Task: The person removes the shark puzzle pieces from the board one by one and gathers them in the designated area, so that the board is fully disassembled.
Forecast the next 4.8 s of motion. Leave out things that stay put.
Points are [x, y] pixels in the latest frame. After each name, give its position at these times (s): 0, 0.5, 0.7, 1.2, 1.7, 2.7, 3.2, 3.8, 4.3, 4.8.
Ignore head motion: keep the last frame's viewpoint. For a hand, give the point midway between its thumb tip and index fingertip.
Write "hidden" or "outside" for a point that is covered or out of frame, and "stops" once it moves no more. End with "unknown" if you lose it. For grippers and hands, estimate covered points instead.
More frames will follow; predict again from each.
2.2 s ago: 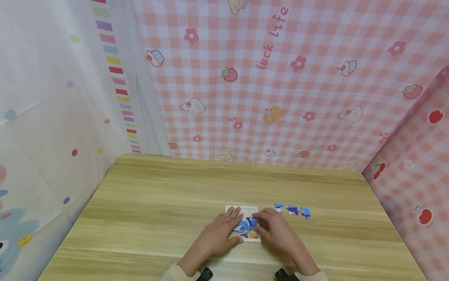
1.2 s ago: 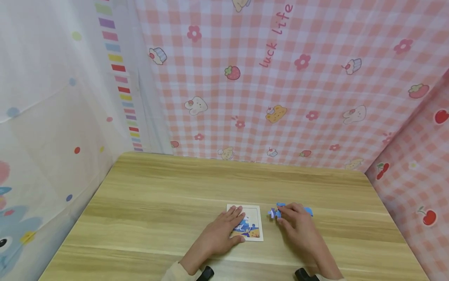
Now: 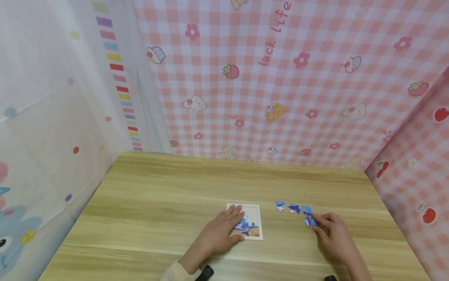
right hand: [307, 217] [307, 218] [306, 217] [287, 212] [265, 210] [242, 214] stops

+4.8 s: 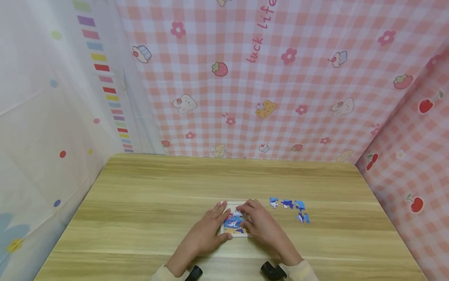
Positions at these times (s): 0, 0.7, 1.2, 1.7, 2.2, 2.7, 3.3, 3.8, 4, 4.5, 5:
light blue and white puzzle center piece: [237, 219] [239, 217] [244, 212] [262, 209] [278, 211] [289, 218] stops
right hand: [236, 212] [238, 212] [243, 207] [261, 205] [278, 206] [287, 212] [287, 212] [283, 210] [275, 209] [251, 211] [232, 215]

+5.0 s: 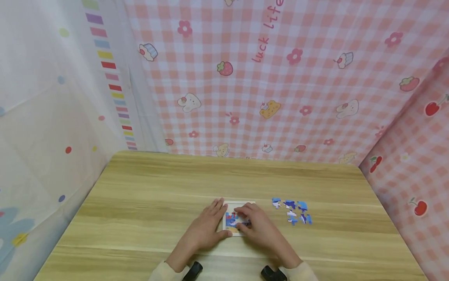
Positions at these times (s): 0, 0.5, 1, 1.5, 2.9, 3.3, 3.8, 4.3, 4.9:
blue puzzle piece with red patch: [230, 219] [230, 219] [230, 218] [231, 218] [233, 214] [245, 212] [262, 211] [275, 212] [278, 215]
right hand: [234, 214] [231, 215] [232, 214] [231, 215] [233, 210] [245, 208] [261, 208] [273, 210] [276, 211]

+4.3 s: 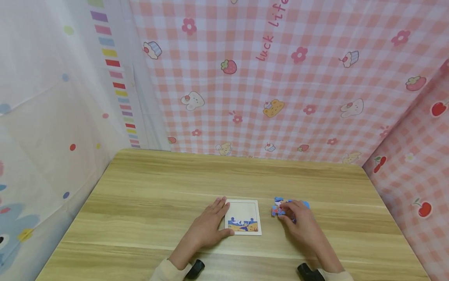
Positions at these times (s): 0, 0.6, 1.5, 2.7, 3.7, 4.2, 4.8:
orange and blue puzzle corner piece: [253, 227] [253, 227] [253, 227] [249, 225] [249, 224] [250, 224] [267, 217]
right hand: [276, 209] [278, 210] [258, 216] [248, 221] [247, 218] [248, 217] [264, 211]

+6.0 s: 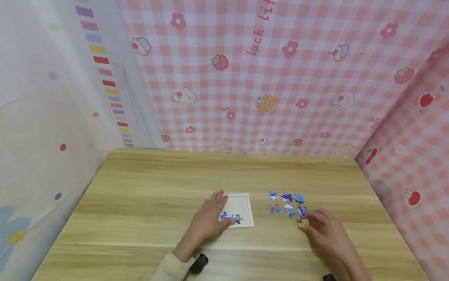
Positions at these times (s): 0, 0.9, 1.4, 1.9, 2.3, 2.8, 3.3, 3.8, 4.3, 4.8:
right hand: [298, 217] [300, 219] [279, 212] [254, 210] [240, 214] [234, 217] [233, 217] [233, 217] [234, 217] [241, 214]

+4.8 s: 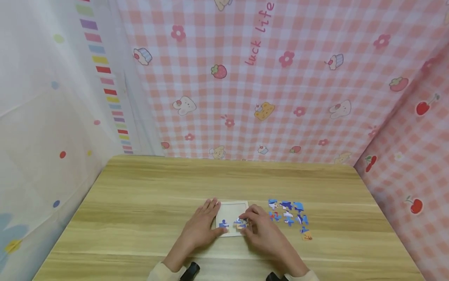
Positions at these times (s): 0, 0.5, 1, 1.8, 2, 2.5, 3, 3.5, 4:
blue, white and sandy puzzle piece: [240, 224] [256, 219] [274, 222] [291, 232] stops
right hand: [240, 221] [253, 216] [269, 218] [287, 228] [287, 229] [285, 227] [267, 218] [247, 216] [230, 220]

